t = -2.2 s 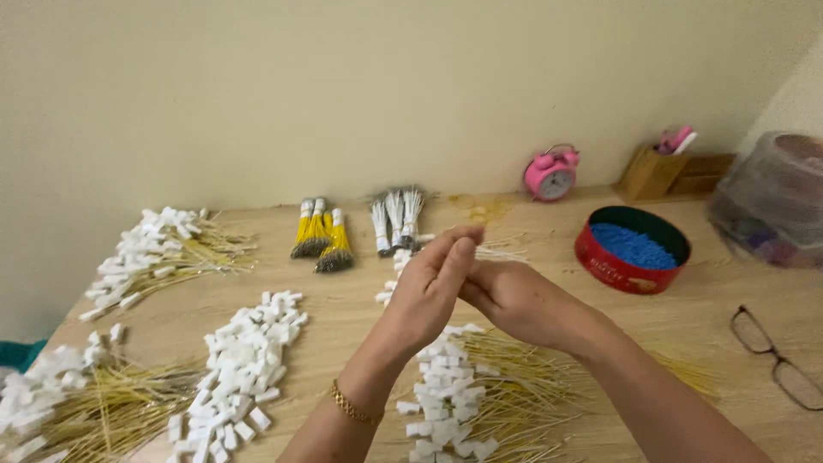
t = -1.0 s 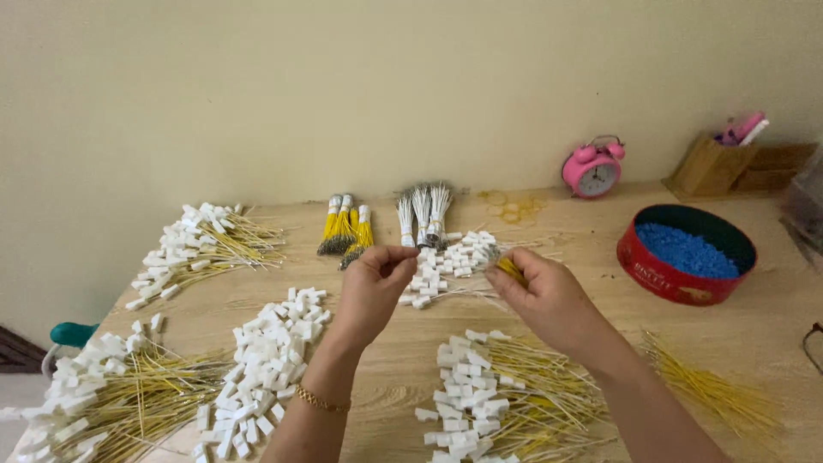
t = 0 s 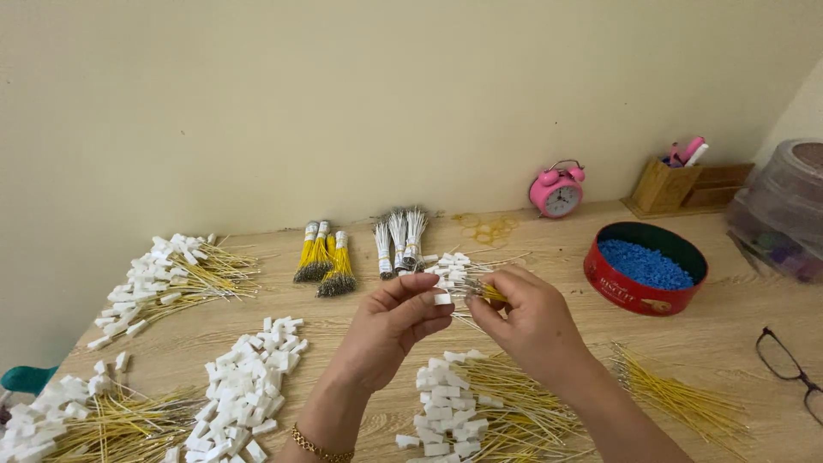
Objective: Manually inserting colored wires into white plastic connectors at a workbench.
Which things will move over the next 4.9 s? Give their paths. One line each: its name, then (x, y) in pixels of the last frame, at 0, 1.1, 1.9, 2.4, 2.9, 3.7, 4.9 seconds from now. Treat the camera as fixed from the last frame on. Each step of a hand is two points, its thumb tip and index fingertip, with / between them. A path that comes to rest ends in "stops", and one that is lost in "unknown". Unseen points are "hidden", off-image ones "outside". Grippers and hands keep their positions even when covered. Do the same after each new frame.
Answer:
bunch of yellow wires: (490, 293) (479, 296) (499, 292) (483, 291) (476, 302) (490, 280) (487, 296)
white connector with wire: (442, 298) (447, 302) (452, 348) stops
white connector with wire: hidden hidden (384, 322) (388, 309) (449, 309) (446, 314) (446, 302)
left hand: (429, 296)/(435, 283) (432, 299)/(443, 293) (394, 333)/(384, 319) (387, 317)/(387, 311) (440, 308)/(446, 301) (443, 302)/(448, 307) (443, 307)/(441, 282)
right hand: (473, 304)/(477, 296) (467, 308)/(472, 309) (474, 299)/(487, 309) (470, 304)/(467, 311) (466, 313)/(473, 318) (475, 287)/(470, 294) (475, 310)/(480, 289)

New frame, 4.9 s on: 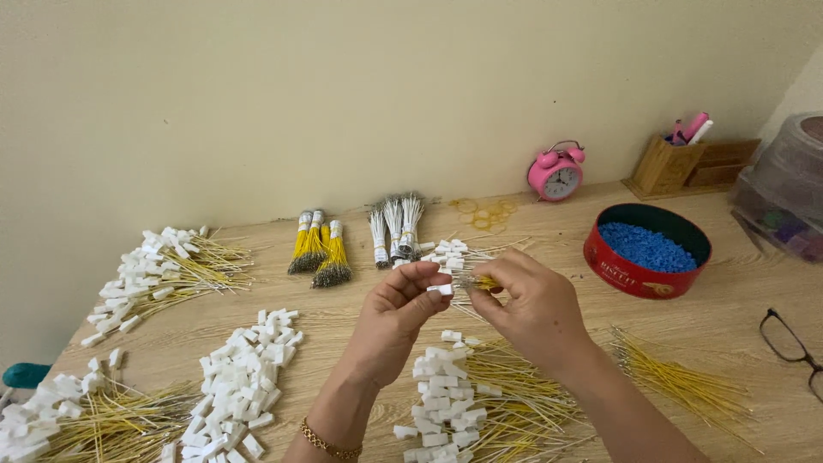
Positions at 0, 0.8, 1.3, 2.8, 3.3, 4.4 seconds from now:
bunch of yellow wires: (482, 282) (476, 293) (486, 306) (484, 283) (487, 279) (490, 285)
white connector with wire: (441, 289) (448, 299) (454, 323) hidden hidden hidden
left hand: (438, 294)/(436, 269) (446, 302)/(450, 282) (406, 291)/(407, 270) (446, 292)/(451, 287) (443, 288)/(450, 290) (429, 284)/(438, 275)
right hand: (471, 296)/(475, 275) (469, 308)/(474, 298) (473, 318)/(493, 323) (466, 296)/(467, 296) (466, 286)/(469, 293) (477, 300)/(480, 289)

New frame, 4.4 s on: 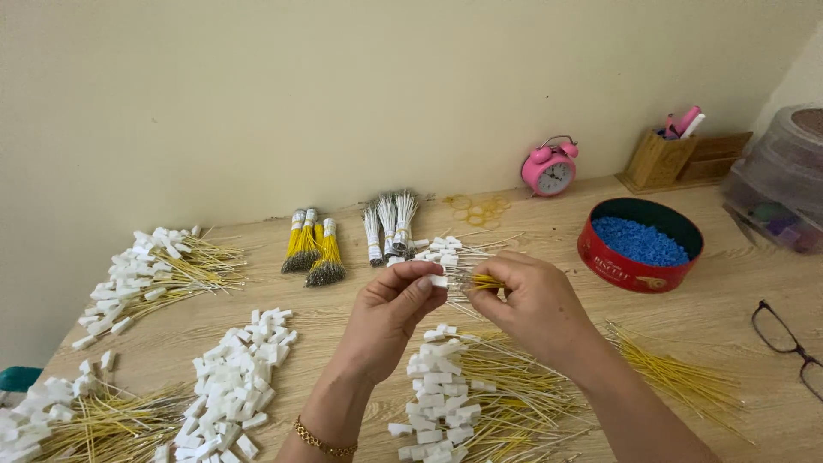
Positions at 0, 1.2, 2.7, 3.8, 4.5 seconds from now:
bunch of yellow wires: (484, 280) (477, 277) (487, 289) (487, 290) (478, 299)
white connector with wire: (437, 280) (440, 285) (444, 332) hidden hidden
white connector with wire: hidden hidden (379, 297) (423, 302) (433, 310)
left hand: (423, 280)/(432, 271) (426, 285)/(428, 271) (374, 305)/(370, 299) (421, 305)/(423, 287) (436, 316)/(435, 294)
right hand: (471, 296)/(474, 285) (465, 293)/(474, 289) (474, 302)/(472, 306) (470, 303)/(479, 308) (466, 318)/(477, 304)

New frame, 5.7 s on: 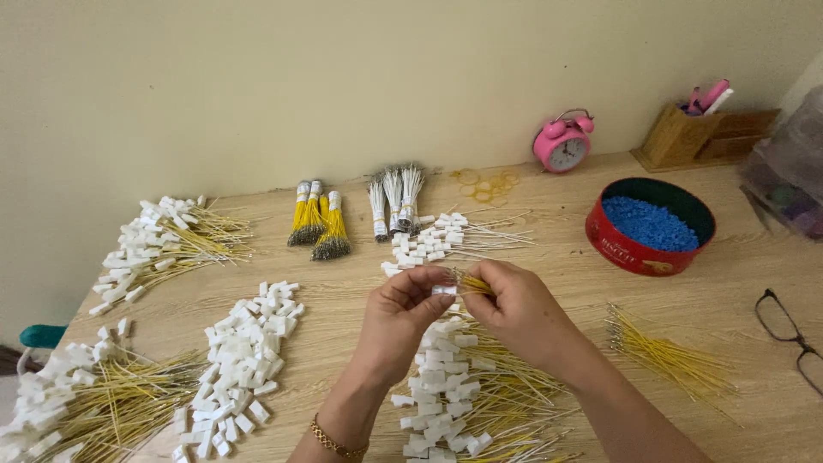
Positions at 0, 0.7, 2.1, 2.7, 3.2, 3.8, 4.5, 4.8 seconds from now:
bunch of yellow wires: (473, 283) (532, 232) (495, 261) (492, 268) (493, 260) (478, 272) (538, 229) (508, 249)
white connector with wire: (445, 291) (446, 309) hidden hidden hidden hidden hidden hidden
white connector with wire: hidden (400, 267) (451, 265) (452, 272) (450, 269) (458, 278) (443, 311) (443, 311)
left hand: (447, 297)/(447, 278) (397, 273)/(399, 262) (435, 254)/(455, 258) (436, 255)/(455, 268) (436, 257)/(449, 261) (443, 266)/(454, 272) (388, 276)/(389, 264) (391, 284)/(388, 277)
right hand: (465, 296)/(473, 294) (526, 234)/(528, 244) (479, 275)/(484, 269) (479, 282)/(485, 273) (484, 273)/(487, 261) (478, 283)/(482, 273) (523, 238)/(530, 253) (491, 266)/(493, 266)

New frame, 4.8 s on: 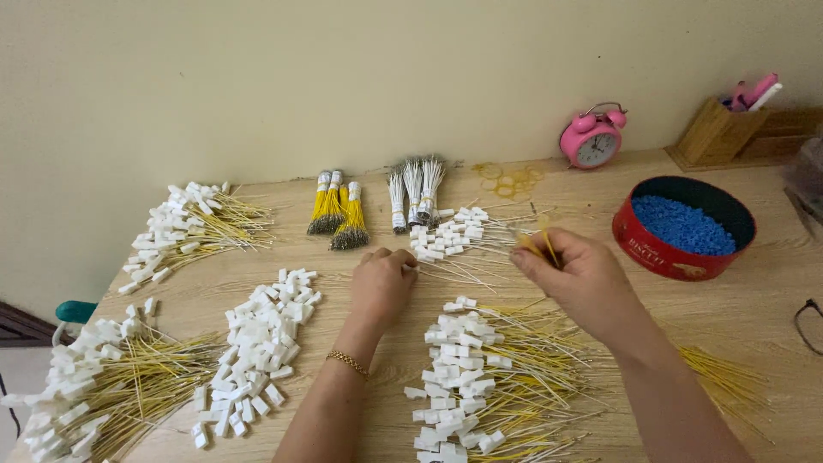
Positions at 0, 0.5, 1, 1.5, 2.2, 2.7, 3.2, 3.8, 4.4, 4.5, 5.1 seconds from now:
bunch of yellow wires: (536, 242) (514, 262) (516, 259) (521, 255) (515, 254) (495, 259) (506, 254) (514, 255) (510, 263) (507, 263) (502, 263)
white connector with wire: (410, 266) (463, 267) (482, 271) (474, 261) (480, 268) (470, 272) (464, 300) (464, 300) hidden hidden hidden
white connector with wire: hidden hidden hidden hidden hidden hidden (405, 255) (458, 255) (469, 268) (471, 269) (477, 271)
left hand: (413, 272)/(410, 265) (463, 272)/(464, 263) (477, 271)/(480, 268) (462, 255)/(471, 252) (466, 259)/(475, 258) (449, 248)/(458, 242) (408, 259)/(403, 252) (450, 259)/(458, 252) (468, 272)/(472, 257) stops
right hand: (519, 258)/(520, 258) (493, 277)/(495, 276) (495, 272)/(495, 273) (505, 265)/(504, 262) (500, 267)/(513, 276) (491, 276)/(514, 291) (497, 270)/(490, 272) (499, 268)/(494, 264) (500, 277)/(505, 265) (497, 278)/(502, 267) (501, 277)/(506, 272)

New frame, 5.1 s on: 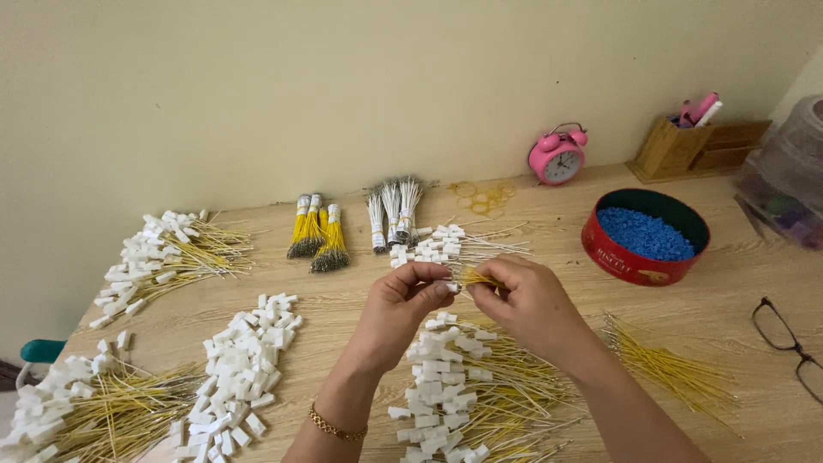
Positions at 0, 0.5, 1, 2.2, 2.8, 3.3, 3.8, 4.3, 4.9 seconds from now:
bunch of yellow wires: (475, 278) (478, 277) (508, 238) (485, 268) (483, 267) (495, 266) (484, 277) (484, 275) (478, 290)
white connector with wire: (451, 287) (456, 289) (448, 317) hidden hidden hidden hidden hidden hidden
white connector with wire: hidden hidden (407, 274) (448, 274) (457, 276) (447, 277) (453, 285) (452, 287) (451, 310)
left hand: (443, 287)/(447, 277) (450, 287)/(451, 278) (398, 278)/(397, 264) (445, 275)/(452, 259) (451, 276)/(455, 280) (442, 273)/(447, 271) (441, 271)/(450, 287) (439, 269)/(455, 281) (400, 255)/(401, 246)
right hand: (474, 291)/(479, 286) (470, 289)/(481, 293) (505, 249)/(506, 257) (475, 279)/(476, 281) (471, 279)/(467, 277) (477, 281)/(479, 279) (475, 290)/(481, 282) (474, 289)/(482, 292) (482, 304)/(496, 315)

